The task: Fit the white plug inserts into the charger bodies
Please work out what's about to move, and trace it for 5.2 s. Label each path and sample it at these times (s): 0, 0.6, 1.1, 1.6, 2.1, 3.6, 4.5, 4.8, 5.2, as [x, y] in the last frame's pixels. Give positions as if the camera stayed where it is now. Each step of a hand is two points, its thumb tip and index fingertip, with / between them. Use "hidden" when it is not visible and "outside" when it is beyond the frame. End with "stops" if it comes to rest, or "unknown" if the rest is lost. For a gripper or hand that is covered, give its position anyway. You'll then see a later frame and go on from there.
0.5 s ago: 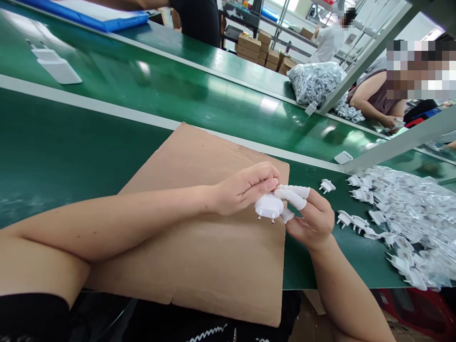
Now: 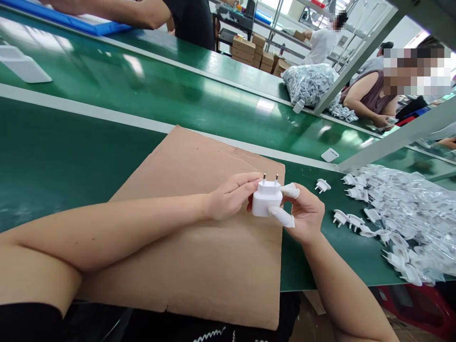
white charger with plug pins: [267, 199] [276, 188] [280, 180] [248, 134] [126, 98] stops
white charger body: [330, 155] [330, 155] [330, 155] [330, 155] [330, 155] [261, 189] [255, 189] [263, 188] [266, 197]
white plug insert: [323, 185] [323, 185] [319, 185] [314, 178] [311, 178] [273, 183] [260, 187] [265, 189] [268, 201]
left hand: [267, 181]/[256, 196] [263, 190]/[260, 190] [248, 166]/[247, 160] [234, 134]/[228, 132] [262, 132]/[259, 114] [263, 197]/[258, 194] [261, 196]/[257, 193] [256, 194]/[270, 181] [255, 197]/[271, 189]
right hand: [269, 206]/[270, 193] [263, 194]/[265, 184] [315, 192]/[311, 176] [302, 173]/[302, 174] [300, 176]/[299, 179] [275, 183]/[270, 177] [263, 188]/[262, 175] [264, 192]/[267, 178] [265, 200]/[269, 187]

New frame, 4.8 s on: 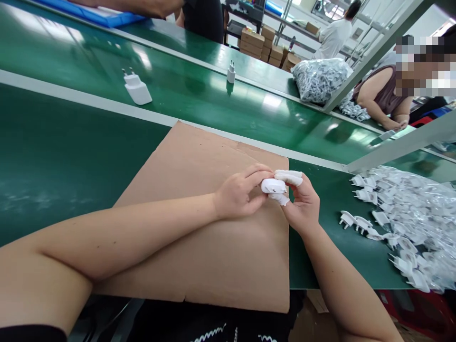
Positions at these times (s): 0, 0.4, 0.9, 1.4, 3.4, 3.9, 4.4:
white charger body: [272, 186] [278, 193] [275, 197] [274, 201] [247, 118] hidden hidden
white plug insert: [274, 188] [277, 202] [275, 202] [270, 197] hidden hidden hidden
white charger body: hidden hidden [351, 157] [351, 157] [351, 157] [315, 152] [331, 195]
white plug insert: [347, 219] [347, 219] [347, 219] [347, 219] [321, 180] stops
left hand: [264, 193]/[278, 180] [264, 195]/[281, 189] [261, 198]/[273, 200] [266, 206]/[270, 205] [241, 115]/[231, 93] [295, 152]/[296, 143] [285, 182]/[282, 175]
right hand: [272, 191]/[275, 177] [273, 198]/[279, 186] [268, 206]/[276, 189] [263, 209]/[275, 195] [312, 181]/[308, 174] [311, 188]/[311, 183] [307, 178]/[306, 172]

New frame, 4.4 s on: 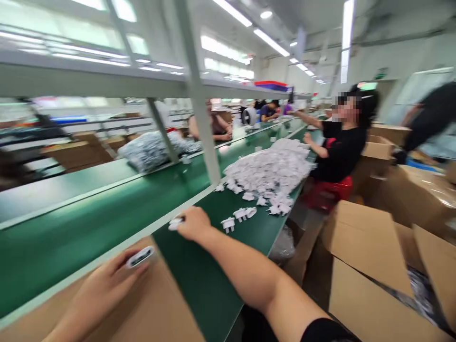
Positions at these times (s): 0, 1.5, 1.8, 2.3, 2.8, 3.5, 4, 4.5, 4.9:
white charger body: [140, 256] [114, 294] [90, 298] [58, 318] [61, 328] outside outside outside outside
white plug insert: [175, 223] [132, 276] [110, 283] [84, 310] [75, 330] outside outside outside outside
left hand: [146, 261]/[146, 254] [145, 285]/[138, 287] [119, 288]/[124, 273] [93, 316]/[84, 288] [76, 310]/[121, 278] [40, 339]/[108, 298] [5, 306]/[124, 277] outside/[124, 276] [57, 338]/[122, 285]
right hand: [175, 228]/[173, 223] [152, 267]/[141, 276] [123, 286]/[110, 272] [119, 281]/[77, 293] [120, 292]/[78, 309] [109, 304]/[72, 315] [100, 312]/[60, 320] [100, 315]/[59, 325] [100, 312]/[52, 335]

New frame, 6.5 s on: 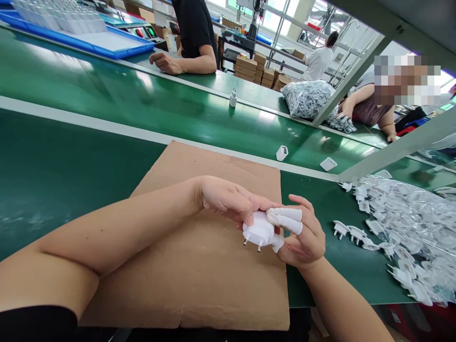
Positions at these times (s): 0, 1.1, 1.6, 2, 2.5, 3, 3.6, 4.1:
white charger body: [259, 228] [247, 155] [223, 129] outside stops
white plug insert: [255, 237] [251, 149] [225, 123] outside stops
white charger body: [282, 153] [282, 153] [282, 153] [282, 153] [235, 137] [266, 206] [257, 200] [257, 202]
white plug insert: hidden hidden [338, 200] [312, 191] [282, 213] [292, 199] [263, 198] [262, 199]
left hand: [254, 230]/[293, 222] [243, 158]/[239, 149] [225, 132]/[221, 126] [224, 153]/[213, 136] [237, 146]/[234, 130] [259, 214]/[268, 187] [264, 209]/[260, 205] [264, 210]/[258, 206]
right hand: [270, 226]/[268, 218] [355, 209]/[378, 218] [327, 199]/[331, 190] [290, 185]/[287, 174] [266, 205]/[264, 199] [279, 192]/[279, 186] [274, 200]/[261, 195] [274, 202]/[267, 207]

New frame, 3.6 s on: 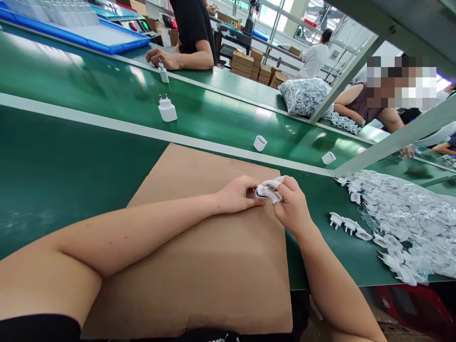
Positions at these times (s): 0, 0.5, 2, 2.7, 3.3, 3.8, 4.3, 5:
white charger body: [259, 193] [260, 195] [253, 204] [216, 134] [75, 107] stops
white plug insert: [266, 190] [265, 192] [257, 205] [219, 128] [94, 90] stops
white charger body: [260, 143] [260, 143] [260, 143] [260, 143] [193, 114] [257, 195] [251, 193] [249, 193]
white plug insert: [336, 219] [336, 219] [336, 219] [334, 220] [288, 182] [280, 189] [257, 190] [255, 190]
left hand: [266, 202]/[261, 198] [265, 203]/[259, 199] [264, 204]/[258, 200] [228, 140]/[225, 131] [207, 128]/[189, 115] [264, 206]/[252, 190] [260, 202]/[254, 198] [258, 202]/[253, 199]
right hand: [275, 194]/[263, 189] [275, 195]/[268, 200] [277, 196]/[265, 193] [333, 224]/[333, 214] [280, 188]/[284, 173] [277, 189]/[277, 187] [267, 196]/[257, 193] [267, 192]/[253, 192]

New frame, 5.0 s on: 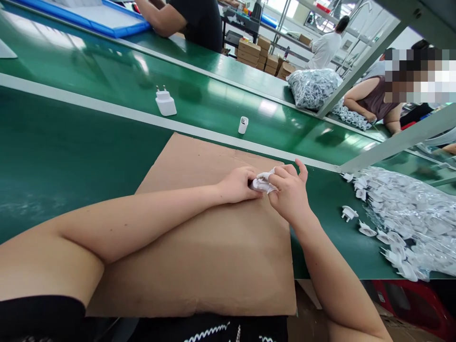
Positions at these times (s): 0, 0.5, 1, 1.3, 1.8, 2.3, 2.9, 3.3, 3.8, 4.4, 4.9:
white charger body: [256, 184] [259, 189] [245, 121] [234, 116] [136, 93] stops
white plug insert: [262, 181] [265, 188] [248, 117] [235, 110] [131, 84] stops
white charger body: [243, 124] [243, 124] [243, 124] [240, 129] [236, 137] [250, 192] [247, 192] [246, 193] [247, 191] [254, 193] [257, 194]
white plug insert: [349, 213] [349, 213] [348, 212] [345, 211] [277, 178] [271, 182] [253, 190] [251, 190] [253, 188] [256, 194] [259, 201]
left hand: [264, 195]/[259, 192] [265, 194]/[260, 191] [246, 129]/[243, 124] [234, 121]/[225, 94] [247, 150]/[238, 132] [259, 210]/[255, 187] [257, 202]/[251, 197] [257, 202]/[249, 197] [258, 201]/[250, 197] [254, 192]/[257, 189] [249, 195]/[267, 185]
right hand: [273, 185]/[260, 184] [267, 185]/[260, 179] [341, 209]/[354, 208] [338, 209]/[343, 199] [269, 185]/[270, 170] [269, 193]/[268, 179] [258, 190]/[254, 185] [260, 190]/[253, 185] [262, 189]/[255, 187] [262, 194]/[257, 185] [267, 196]/[262, 186]

